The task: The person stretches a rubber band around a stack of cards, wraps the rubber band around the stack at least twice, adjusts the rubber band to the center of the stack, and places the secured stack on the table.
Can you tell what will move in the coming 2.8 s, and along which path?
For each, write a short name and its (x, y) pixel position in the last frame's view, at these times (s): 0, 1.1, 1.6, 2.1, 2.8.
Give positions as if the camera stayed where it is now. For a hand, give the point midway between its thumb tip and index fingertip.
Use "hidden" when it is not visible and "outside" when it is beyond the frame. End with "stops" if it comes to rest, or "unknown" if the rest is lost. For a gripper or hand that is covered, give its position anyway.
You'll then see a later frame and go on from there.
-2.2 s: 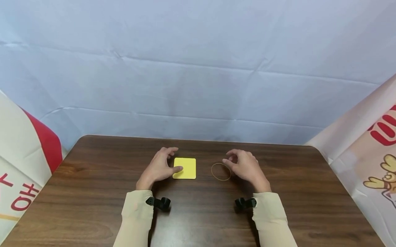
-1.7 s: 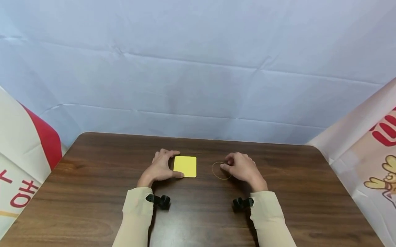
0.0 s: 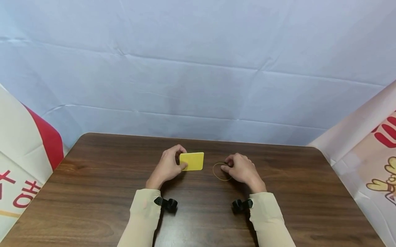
stack of square cards, yellow top and green bottom: (191, 162) (192, 163) (192, 162) (192, 162) (188, 146)
tan rubber band: (222, 172) (222, 172) (221, 172) (221, 175) (227, 151)
left hand: (191, 160) (192, 162) (192, 162) (193, 162) (188, 148)
right hand: (228, 164) (231, 167) (230, 164) (228, 169) (231, 143)

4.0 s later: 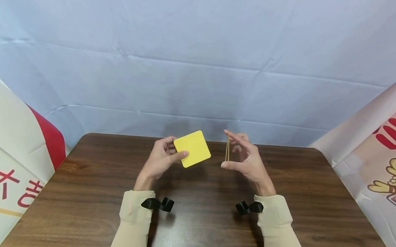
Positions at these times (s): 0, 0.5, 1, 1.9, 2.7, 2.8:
stack of square cards, yellow top and green bottom: (192, 149) (197, 157) (200, 163) (202, 162) (186, 145) (185, 144)
tan rubber band: (228, 150) (217, 159) (214, 163) (210, 166) (200, 162) (201, 163)
left hand: (191, 151) (196, 157) (199, 162) (201, 160) (187, 146) (186, 146)
right hand: (227, 148) (217, 158) (214, 162) (211, 165) (211, 184) (212, 187)

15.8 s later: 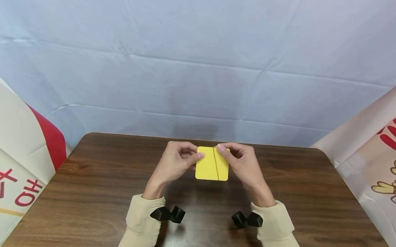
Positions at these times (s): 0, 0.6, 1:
stack of square cards, yellow top and green bottom: (212, 163) (202, 152) (201, 148)
tan rubber band: (216, 164) (206, 152) (204, 148)
left hand: (208, 156) (197, 146) (195, 142)

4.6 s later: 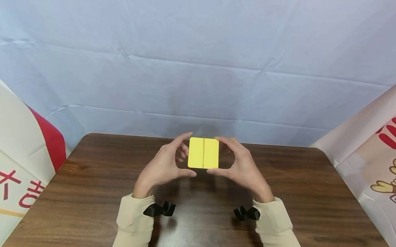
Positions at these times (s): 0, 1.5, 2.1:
stack of square cards, yellow top and green bottom: (204, 153) (195, 174) (194, 164)
tan rubber band: (204, 153) (195, 174) (194, 164)
left hand: (199, 155) (194, 174) (193, 163)
right hand: (216, 156) (207, 174) (205, 165)

